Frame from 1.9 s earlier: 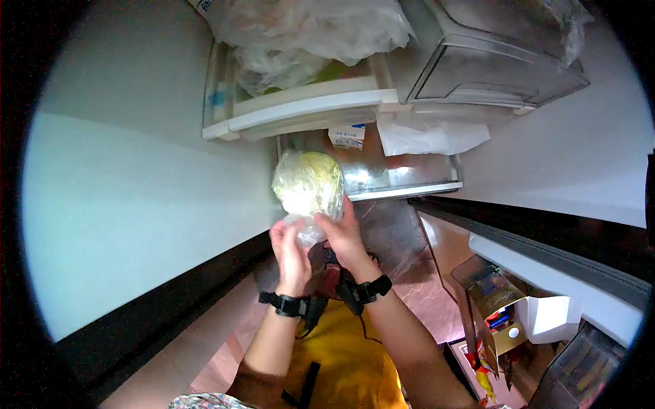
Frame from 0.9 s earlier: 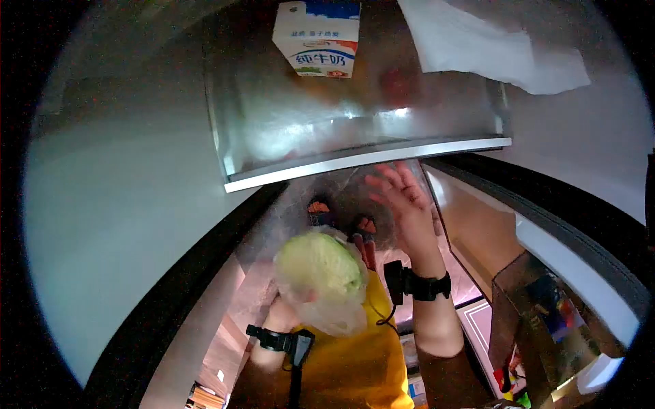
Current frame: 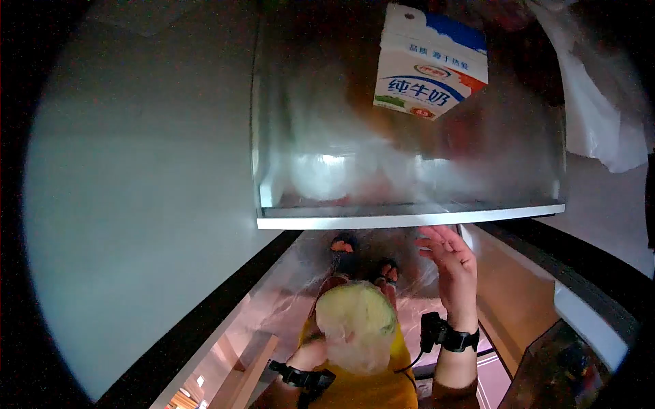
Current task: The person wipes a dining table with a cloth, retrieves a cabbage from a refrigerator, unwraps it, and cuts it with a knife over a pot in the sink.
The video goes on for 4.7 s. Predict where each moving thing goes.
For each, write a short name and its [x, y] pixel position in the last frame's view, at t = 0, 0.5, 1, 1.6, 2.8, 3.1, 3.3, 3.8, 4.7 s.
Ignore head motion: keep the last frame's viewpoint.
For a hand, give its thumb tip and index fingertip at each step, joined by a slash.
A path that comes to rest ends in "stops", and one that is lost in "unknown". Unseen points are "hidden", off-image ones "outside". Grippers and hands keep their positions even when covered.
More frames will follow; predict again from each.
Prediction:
white and blue milk carton: [430, 63] [430, 63] [264, 55] [247, 67] stops
small plastic-wrapped food package: hidden hidden hidden [455, 4] [509, 78] [510, 81] [507, 79] [488, 69] [448, 63]
right hand: [439, 247]/[433, 227] [446, 184]/[467, 148] [318, 91]/[338, 43] [407, 74]/[416, 25] [510, 124]/[538, 110] [506, 139]/[541, 118] [506, 138]/[543, 115] [473, 129]/[512, 91] [420, 377]/[422, 370]

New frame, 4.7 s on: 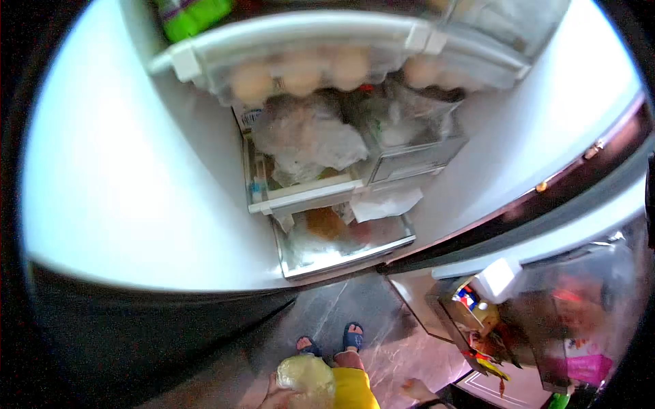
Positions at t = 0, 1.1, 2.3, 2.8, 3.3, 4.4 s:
cabbage piece: hidden [344, 372] [286, 384] [309, 406] outside outside
clear plastic bag: hidden [345, 376] [286, 384] [310, 407] outside outside
refrigerator door: [532, 312] [532, 312] [532, 312] [532, 312] [574, 260] hidden
right hand: [403, 388]/[402, 383] [393, 377]/[392, 373] [352, 291]/[353, 278] [483, 374]/[476, 377] [558, 354]/[550, 350] outside

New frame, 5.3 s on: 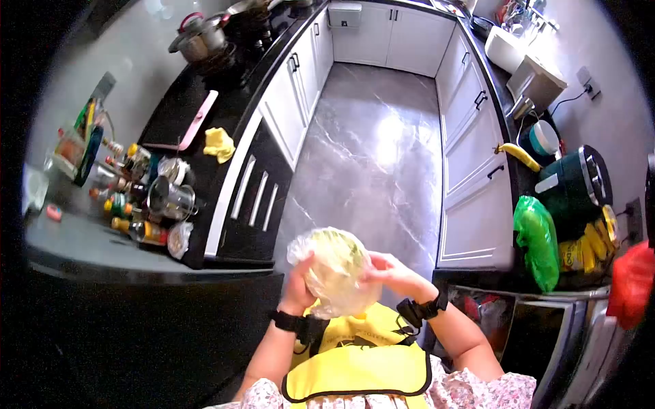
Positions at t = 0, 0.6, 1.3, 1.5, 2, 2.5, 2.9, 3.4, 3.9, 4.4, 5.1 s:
cabbage piece: [332, 262] [351, 73] [380, 10] [380, 5] outside outside outside outside outside stops
clear plastic bag: [334, 272] [366, 70] [387, 11] outside outside outside outside outside outside outside outside
left hand: [322, 267]/[328, 252] [337, 67]/[354, 67] [371, 6]/[380, 9] [370, 1]/[378, 4] outside outside outside outside outside outside outside
right hand: [360, 276]/[348, 258] [403, 63]/[396, 63] outside outside outside outside outside outside stops

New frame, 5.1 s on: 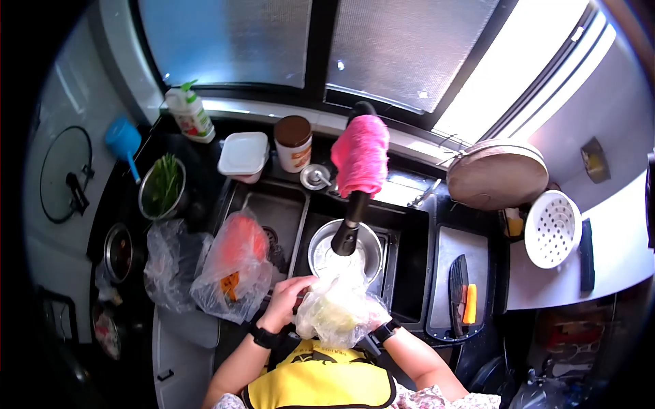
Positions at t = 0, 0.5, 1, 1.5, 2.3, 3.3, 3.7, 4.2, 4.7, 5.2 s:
cabbage piece: [334, 310] [340, 315] [340, 317] [350, 315] [332, 300] [344, 271] [337, 271] stops
clear plastic bag: [340, 309] [347, 319] [351, 322] [343, 316] [330, 303] [245, 291] [237, 307] [265, 290] [308, 266] [309, 323]
left hand: [311, 282]/[317, 281] [316, 279]/[330, 294] [315, 292]/[308, 295] [309, 284]/[312, 290] [306, 284]/[306, 281] [231, 318]/[226, 312] [211, 307]/[203, 299] [255, 302]/[246, 287] [242, 302]/[238, 283] [293, 321]/[303, 318]
right hand: [342, 304]/[333, 293] [340, 314]/[330, 298] [341, 308]/[328, 299] [356, 299]/[341, 298] [344, 279]/[334, 267] [345, 266]/[360, 257] [349, 264]/[355, 256] [298, 303]/[289, 287] [362, 285]/[353, 272] [317, 365]/[331, 364]

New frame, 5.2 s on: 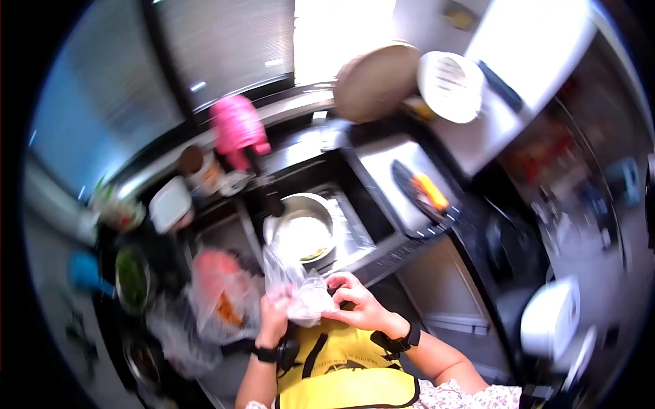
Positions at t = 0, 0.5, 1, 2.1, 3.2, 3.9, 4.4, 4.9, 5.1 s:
clear plastic bag: [297, 288] [434, 408] outside hidden hidden hidden hidden hidden hidden
left hand: [289, 299]/[295, 292] outside/[436, 408] outside unknown
right hand: [326, 316]/[337, 307] [434, 408]/[436, 400] outside unknown

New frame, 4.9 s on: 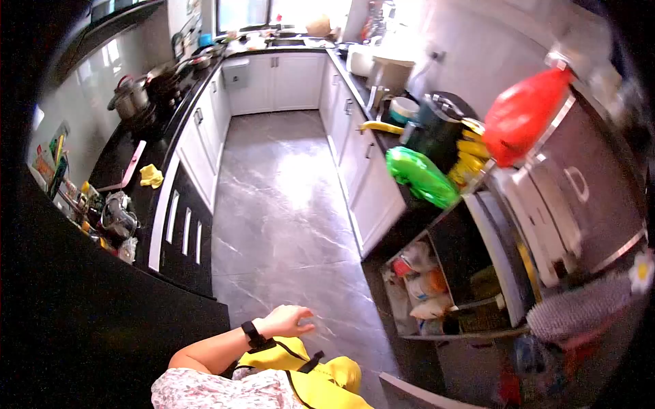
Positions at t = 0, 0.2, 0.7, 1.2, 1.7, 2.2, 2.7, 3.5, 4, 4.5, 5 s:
left hand: [314, 328]/[310, 317] [273, 288]/[270, 279] [267, 209]/[262, 207] [259, 139]/[256, 145] [253, 78]/[252, 82] [269, 43]/[268, 45] [272, 29]/[272, 30] [274, 33]/[274, 32] [278, 41]/[279, 41] [279, 44]/[280, 47] [283, 55]/[283, 58]
right hand: outside/[485, 408] [435, 346]/[434, 345] [312, 241]/[313, 246] [333, 146]/[334, 151] [295, 90]/[295, 92] [296, 46]/[295, 49] [304, 34]/[304, 35] [314, 40]/[314, 39] [290, 53]/[295, 54] [291, 47]/[292, 48] [315, 43]/[317, 42]

